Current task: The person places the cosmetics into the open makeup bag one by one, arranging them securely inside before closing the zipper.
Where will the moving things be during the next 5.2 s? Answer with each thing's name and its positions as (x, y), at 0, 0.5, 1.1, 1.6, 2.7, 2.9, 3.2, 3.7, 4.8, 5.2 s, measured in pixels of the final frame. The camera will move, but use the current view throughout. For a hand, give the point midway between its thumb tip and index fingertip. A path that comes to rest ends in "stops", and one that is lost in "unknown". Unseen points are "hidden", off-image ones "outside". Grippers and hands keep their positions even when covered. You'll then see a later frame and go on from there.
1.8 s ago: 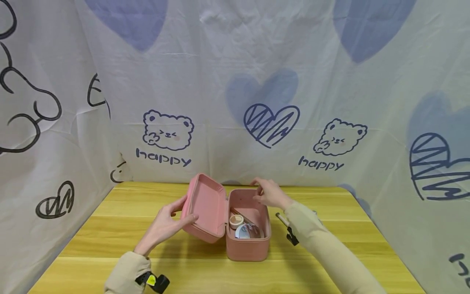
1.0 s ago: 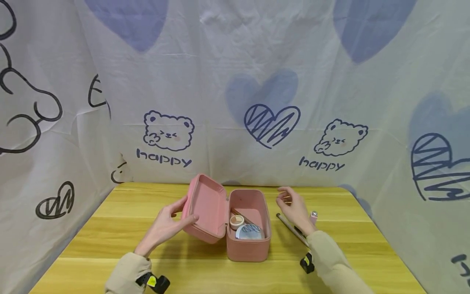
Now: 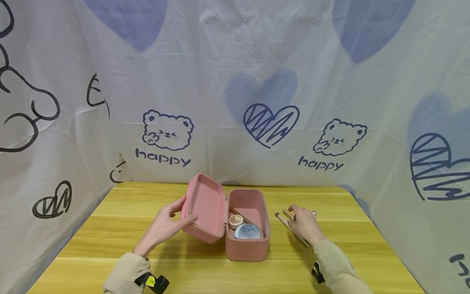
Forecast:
silver cosmetic pen: (291, 217) (290, 216) (287, 216) (286, 210) (289, 201) (288, 201) (284, 197) (269, 191) (247, 214) (247, 214)
right hand: (284, 212) (289, 213) (287, 213) (286, 211) (287, 189) (287, 188) (283, 186) (268, 178) (246, 186) (255, 185)

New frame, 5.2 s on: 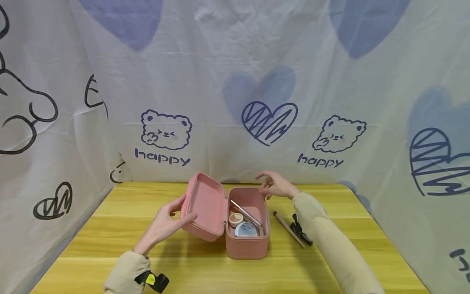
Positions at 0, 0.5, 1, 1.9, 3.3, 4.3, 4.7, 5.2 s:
slim white makeup brush: (289, 229) (289, 229) (289, 229) (288, 229) (289, 227) (277, 202) (270, 198) (259, 194)
right hand: (255, 183) (271, 187) (281, 205) (281, 219) (281, 219) (272, 194) (265, 190) (254, 187)

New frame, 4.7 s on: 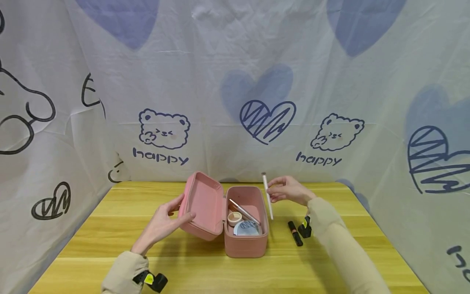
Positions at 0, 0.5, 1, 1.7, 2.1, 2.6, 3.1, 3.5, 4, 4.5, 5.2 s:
slim white makeup brush: (268, 197) (257, 193) (255, 217) stops
black concealer tube: (295, 234) (295, 234) (295, 234) (295, 234) (295, 234) (295, 233) (294, 233) (292, 227) (293, 219) (292, 214) (292, 208)
right hand: (264, 188) (253, 185) (253, 187) (282, 198) (294, 215) (293, 231) (293, 236) (291, 229) (293, 216) (292, 210) (290, 199)

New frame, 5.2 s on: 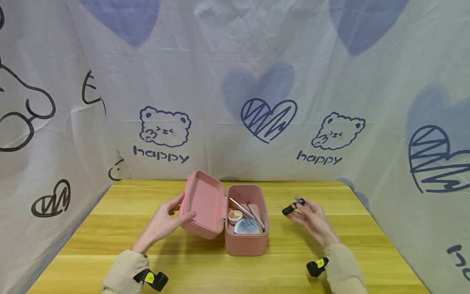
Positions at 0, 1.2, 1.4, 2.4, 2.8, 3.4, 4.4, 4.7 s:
black concealer tube: (293, 207) (268, 184) (261, 183) (255, 199) stops
right hand: (290, 198) (261, 179) (257, 176) (255, 184) (261, 184) (283, 186) (309, 193) (308, 199)

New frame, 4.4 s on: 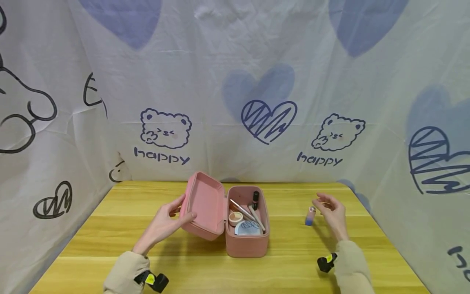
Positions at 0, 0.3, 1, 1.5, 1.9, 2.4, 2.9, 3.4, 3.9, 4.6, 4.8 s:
small pink and blue bottle: (311, 216) (311, 216) (310, 216) (310, 216) (310, 217) (305, 210) (292, 202) (279, 197) (266, 194) (258, 199) (258, 203)
right hand: (309, 194) (308, 200) (305, 204) (303, 205) (303, 204) (300, 197) (289, 190) (277, 186) (262, 183) (253, 188) (253, 189)

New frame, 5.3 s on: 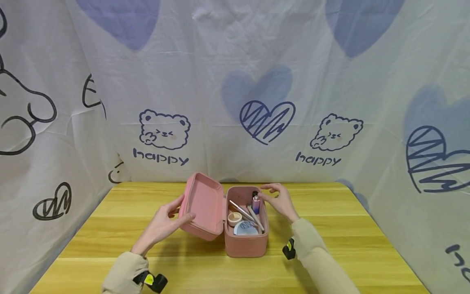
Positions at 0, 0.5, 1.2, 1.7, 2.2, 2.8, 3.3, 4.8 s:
pink makeup case: (234, 220) (235, 221) (234, 220) (235, 220) (236, 219) (240, 218) (243, 217) (247, 218)
left hand: (190, 200) (190, 199) (191, 196) (191, 193) (195, 190) (205, 192) (216, 196) (229, 217)
right hand: (257, 189) (263, 195) (262, 203) (262, 203) (262, 203) (262, 203) (263, 203) (258, 212)

